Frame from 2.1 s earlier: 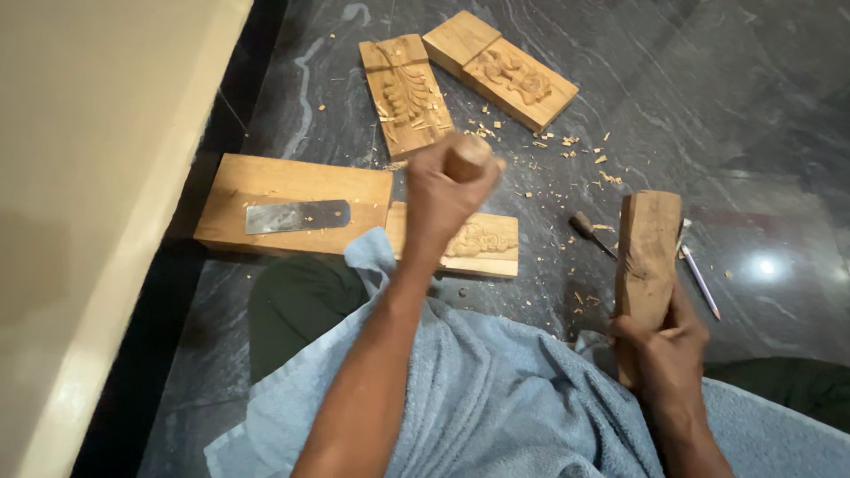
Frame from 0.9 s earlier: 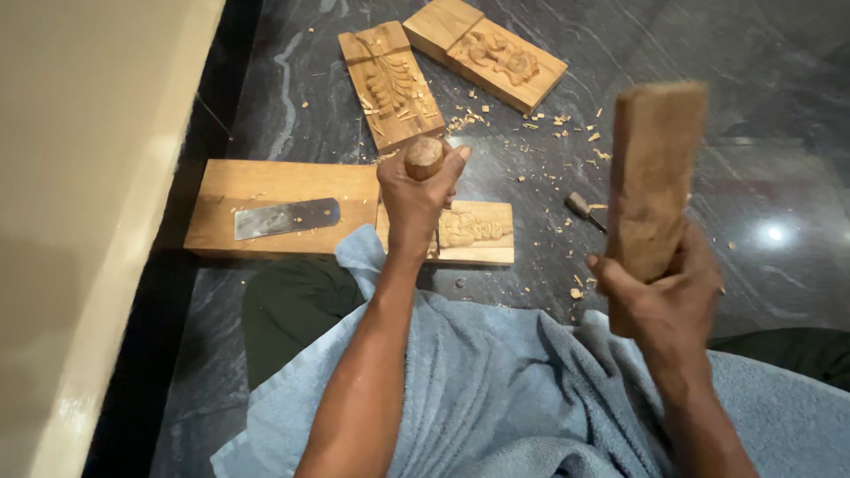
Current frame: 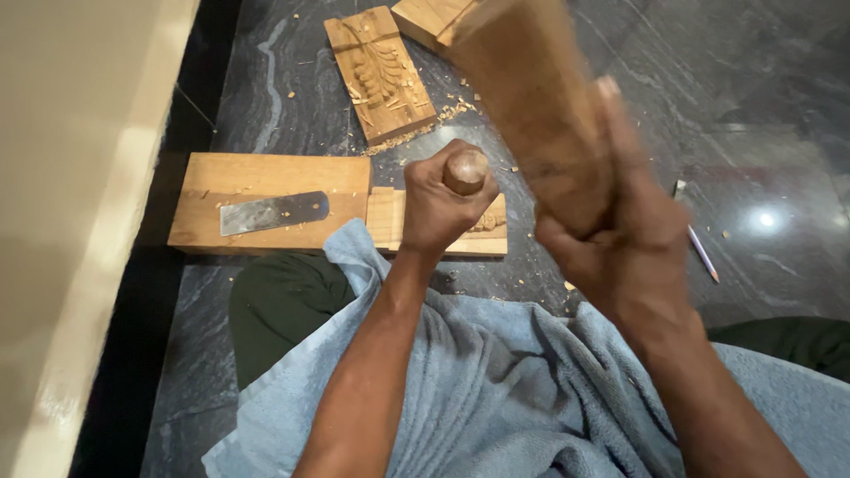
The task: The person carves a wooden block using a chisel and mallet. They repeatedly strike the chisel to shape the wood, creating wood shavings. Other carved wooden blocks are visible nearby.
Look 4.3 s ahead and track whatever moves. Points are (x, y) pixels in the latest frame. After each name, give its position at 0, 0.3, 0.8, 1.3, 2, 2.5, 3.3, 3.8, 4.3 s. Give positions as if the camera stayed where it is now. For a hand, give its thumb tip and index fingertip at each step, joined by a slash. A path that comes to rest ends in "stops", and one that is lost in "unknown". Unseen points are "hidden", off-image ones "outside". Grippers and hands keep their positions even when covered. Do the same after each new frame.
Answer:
wooden-handled chisel: (462, 181) (460, 180) (444, 177) (438, 189) (427, 172) (442, 172) (419, 178) (423, 179) (481, 168)
wooden block mallet: (545, 126) (608, 101) (630, 90) (482, 150) (717, 145) (673, 143) (577, 136) (710, 133) (671, 173)
left hand: (494, 173)/(482, 167) (489, 175)/(480, 168) (471, 168)/(465, 167) (471, 177)/(463, 170) (461, 151)/(453, 157) (473, 160)/(466, 165) (450, 159)/(448, 155) (452, 162)/(451, 164) (517, 167)/(498, 139)
right hand: (544, 221)/(600, 107) (590, 179)/(671, 65) (564, 133)/(617, 63) (540, 207)/(528, 118) (623, 219)/(763, 145) (601, 210)/(739, 124) (573, 219)/(647, 116) (625, 195)/(752, 124) (620, 243)/(700, 181)

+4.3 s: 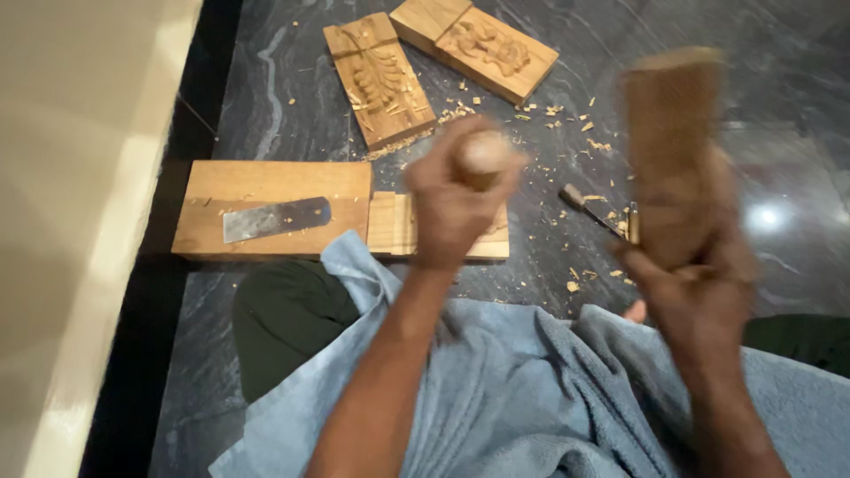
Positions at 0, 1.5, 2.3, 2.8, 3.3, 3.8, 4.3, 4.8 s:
wooden-handled chisel: (478, 170) (555, 230) (558, 227) (555, 223) (552, 225) stops
wooden block mallet: (671, 173) (765, 236) (754, 223) (672, 232) (666, 232) (680, 234) (688, 233) (658, 235)
left hand: (514, 169)/(495, 141) (609, 224)/(608, 210) (606, 224)/(609, 209) (603, 215)/(609, 201) (601, 214)/(609, 198) (601, 214)/(607, 198) (599, 219)/(608, 203) (593, 218)/(602, 202)
right hand: (620, 244)/(700, 180) (698, 265)/(709, 296) (689, 258)/(723, 261) (640, 272)/(692, 219) (636, 275)/(661, 242) (647, 269)/(671, 247) (646, 269)/(670, 246) (628, 277)/(648, 240)

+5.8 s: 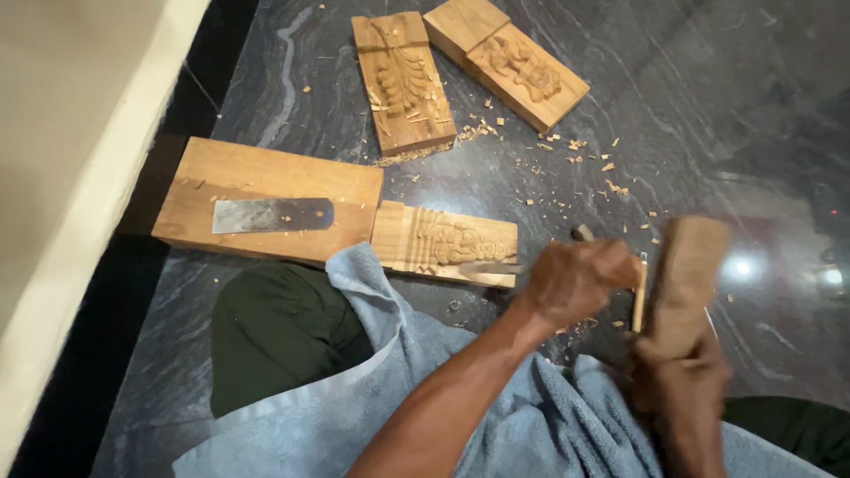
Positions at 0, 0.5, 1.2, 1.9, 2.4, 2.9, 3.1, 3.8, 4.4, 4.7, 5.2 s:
wooden-handled chisel: (554, 270) (556, 272) (553, 265) (545, 269) (550, 264) (551, 263) (549, 261) (542, 258) (537, 258) (538, 254) (533, 261)
wooden block mallet: (680, 301) (752, 308) (706, 288) (694, 289) (733, 292) (721, 280) (702, 278) (699, 267) (686, 271) (653, 269) (654, 274)
left hand: (614, 265)/(618, 258) (605, 263)/(613, 261) (601, 265)/(611, 248) (604, 265)/(615, 251) (598, 257)/(608, 247) (598, 258)/(609, 245) (595, 259)/(604, 246) (588, 253)/(596, 242) (584, 248)/(591, 236) (583, 244)/(590, 229) (583, 258)/(601, 244)
right hand: (647, 337)/(670, 318) (683, 330)/(715, 327) (646, 330)/(678, 304) (645, 319)/(680, 295) (665, 319)/(703, 307) (664, 314)/(693, 301) (649, 313)/(677, 294) (651, 301)/(664, 293) (644, 298)/(679, 276) (624, 312)/(647, 278) (624, 309)/(654, 278)

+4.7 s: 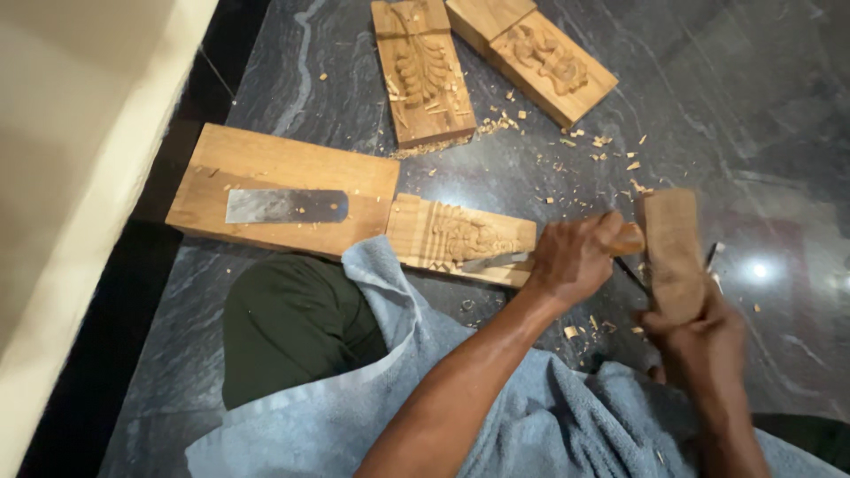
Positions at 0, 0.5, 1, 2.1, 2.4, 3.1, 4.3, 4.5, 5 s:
wooden-handled chisel: (554, 252) (548, 259) (557, 273) (543, 264) (541, 272) (572, 266) (557, 276) stops
wooden block mallet: (673, 272) (674, 278) (733, 284) (695, 296) (655, 314) (702, 312) (703, 318) (705, 318) (676, 316)
left hand: (601, 244)/(610, 228) (601, 258)/(621, 245) (614, 267)/(627, 269) (591, 262)/(600, 255) (593, 277)/(604, 262) (664, 292)/(645, 275) (607, 275)/(613, 264) (607, 280)/(621, 263) (600, 280)/(614, 270)
right hand: (640, 316)/(665, 282) (641, 312)/(673, 282) (674, 313)/(709, 302) (643, 328)/(673, 314) (624, 356)/(652, 320) (644, 337)/(672, 317) (651, 350)/(693, 322) (643, 348)/(690, 322) (636, 355)/(685, 307)

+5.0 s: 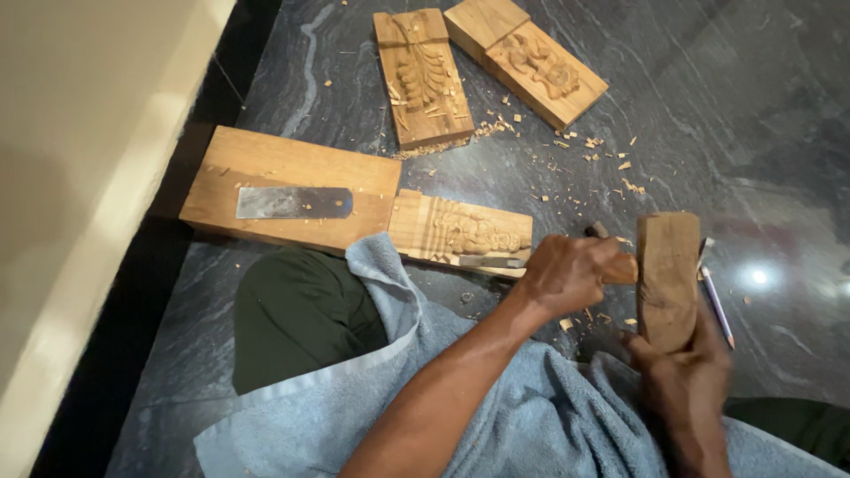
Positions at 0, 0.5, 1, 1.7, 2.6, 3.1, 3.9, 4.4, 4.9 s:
wooden-handled chisel: (551, 266) (547, 265) (544, 270) (544, 259) (544, 259) (539, 259) (456, 194) (479, 215) (449, 202)
wooden block mallet: (667, 297) (663, 299) (664, 306) (670, 303) (690, 294) (665, 294) (721, 285) (539, 194) (663, 217)
left hand: (595, 267)/(609, 256) (590, 270)/(606, 256) (587, 279)/(598, 266) (589, 257)/(601, 246) (586, 256)/(596, 250) (601, 257)/(601, 238) (496, 168)/(485, 176) (518, 202)/(505, 197) (481, 176)/(476, 176)
right hand: (630, 335)/(676, 289) (623, 335)/(662, 304) (623, 339)/(659, 316) (622, 332)/(660, 305) (634, 320)/(671, 300) (616, 326)/(657, 294) (642, 321)/(731, 272) (586, 263)/(584, 181) (613, 280)/(749, 204)

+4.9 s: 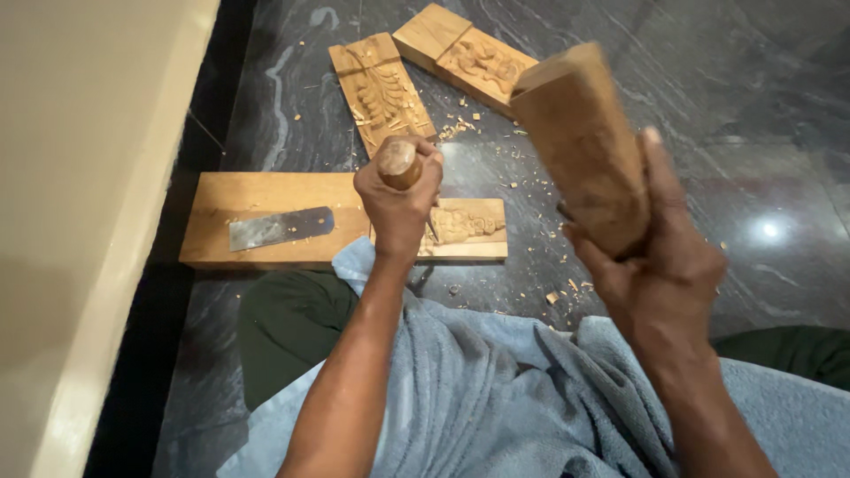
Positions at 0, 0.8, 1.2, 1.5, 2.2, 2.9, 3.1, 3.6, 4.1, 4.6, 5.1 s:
wooden-handled chisel: (412, 190) (450, 219) (415, 203) (437, 187) (418, 173) (446, 212) (434, 204) (409, 183) (542, 226) (566, 256) (569, 243)
wooden block mallet: (591, 162) (498, 197) (641, 163) (569, 142) (562, 148) (490, 183) (531, 179) (557, 229) (628, 199) (773, 237) (768, 236)
left hand: (436, 161)/(431, 161) (480, 206)/(468, 197) (426, 163)/(423, 160) (465, 172)/(455, 175) (448, 157)/(442, 157) (481, 199)/(466, 198) (457, 191)/(454, 188) (431, 134)/(421, 127) (603, 219)/(597, 182) (629, 262)/(619, 236) (622, 246)/(615, 228)
right hand: (565, 230)/(655, 133) (544, 243)/(544, 166) (584, 232)/(696, 143) (541, 215)/(634, 111) (543, 223)/(621, 126) (519, 243)/(530, 152) (547, 245)/(576, 156) (532, 256)/(543, 245) (601, 240)/(612, 243) (710, 263)/(742, 252) (708, 264)/(740, 255)

